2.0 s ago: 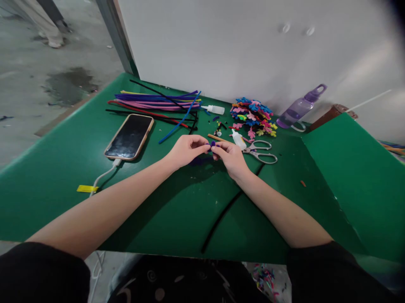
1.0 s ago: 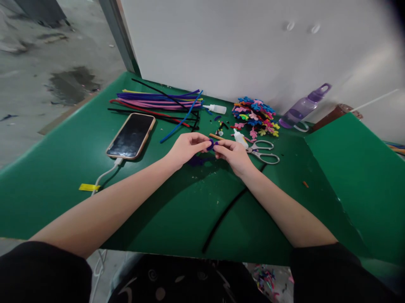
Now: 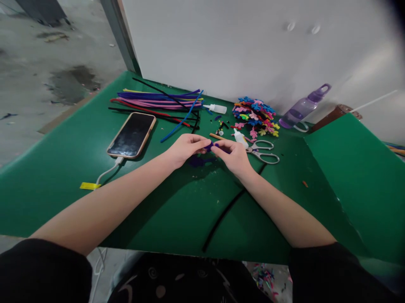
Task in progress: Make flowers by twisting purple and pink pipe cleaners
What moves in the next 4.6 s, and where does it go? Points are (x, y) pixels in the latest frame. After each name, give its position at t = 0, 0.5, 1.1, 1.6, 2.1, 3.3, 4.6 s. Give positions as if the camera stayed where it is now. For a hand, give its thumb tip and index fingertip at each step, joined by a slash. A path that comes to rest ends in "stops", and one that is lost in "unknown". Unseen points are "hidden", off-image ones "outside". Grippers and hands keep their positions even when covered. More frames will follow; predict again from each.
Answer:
purple pipe cleaner flower: (210, 146) (215, 140) (211, 143) (215, 137) stops
left hand: (212, 142)/(211, 145) (210, 135)/(211, 140) (210, 140)/(210, 135) (213, 145)/(212, 142) (213, 146)/(212, 147) (214, 145)/(214, 149) (213, 143)/(211, 142)
right hand: (212, 149)/(212, 148) (220, 144)/(216, 140) (215, 145)/(213, 144) (217, 145)/(216, 143) (217, 142)/(216, 148) (219, 148)/(214, 143) (215, 146)/(215, 145)

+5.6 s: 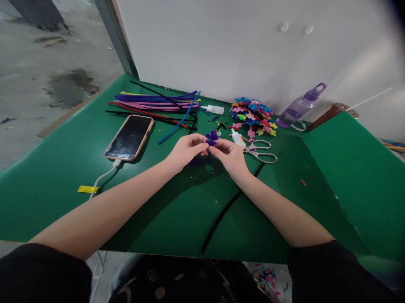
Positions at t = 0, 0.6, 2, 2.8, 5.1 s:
purple pipe cleaner flower: (212, 138) (215, 141) (213, 136) (207, 140) (185, 150)
left hand: (210, 145)/(209, 145) (210, 148)/(210, 148) (205, 135)/(208, 142) (211, 139)/(211, 143) (178, 152)/(181, 155)

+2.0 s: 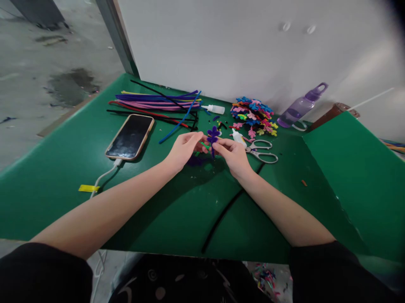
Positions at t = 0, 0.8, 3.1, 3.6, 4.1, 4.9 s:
purple pipe cleaner flower: (214, 136) (207, 140) (186, 150) stops
left hand: (205, 134)/(209, 142) (212, 139)/(212, 142) (179, 152)/(181, 155) (179, 142)/(180, 142) (169, 96)/(174, 90) (176, 98)/(179, 101)

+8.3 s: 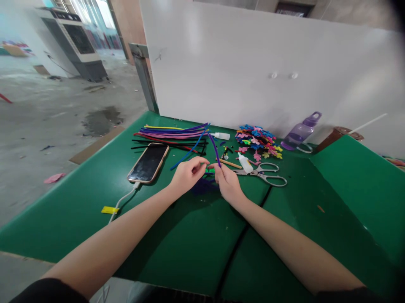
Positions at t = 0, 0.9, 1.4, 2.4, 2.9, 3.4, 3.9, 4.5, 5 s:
long purple pipe cleaner: (219, 168) (217, 175) (204, 166) (202, 165) (201, 163) (200, 164) (201, 165) (202, 161) (204, 159)
left hand: (206, 167)/(210, 166) (192, 154)/(198, 149) (209, 168)/(206, 168) (198, 155)/(195, 160) (196, 154)/(193, 159) (196, 154)/(194, 156) (195, 154)/(193, 151) stops
right hand: (217, 166)/(208, 167) (210, 171)/(209, 181) (206, 176)/(203, 187) (207, 176)/(206, 178) (209, 177)/(208, 174) (209, 177)/(205, 173) (211, 176)/(206, 171) (212, 172)/(214, 163) (217, 167)/(217, 159)

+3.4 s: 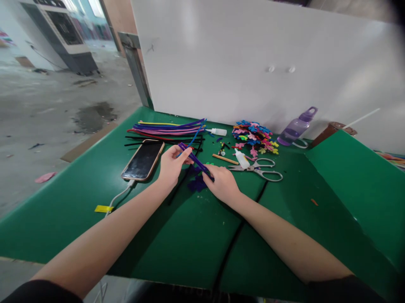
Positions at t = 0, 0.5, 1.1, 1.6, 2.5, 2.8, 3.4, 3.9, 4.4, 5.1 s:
long purple pipe cleaner: (196, 161) (197, 161) (198, 157) (200, 155) (198, 154) (199, 153) (199, 153) (192, 144) (219, 163) (216, 180)
left hand: (192, 150)/(189, 153) (191, 150)/(189, 147) (188, 147)/(189, 150) (189, 148)/(189, 150) (187, 147)/(187, 147) (186, 146)/(187, 147) (185, 145)/(187, 145) (177, 141)/(179, 142) (206, 161)/(211, 164) (203, 158)/(201, 162)
right hand: (206, 173)/(202, 169) (207, 173)/(202, 167) (208, 168)/(210, 159) (213, 163)/(214, 155) (217, 164)/(212, 156) (218, 164)/(212, 156) (220, 163)/(212, 156) (219, 157)/(220, 152) (227, 150)/(223, 158) (210, 165)/(210, 179)

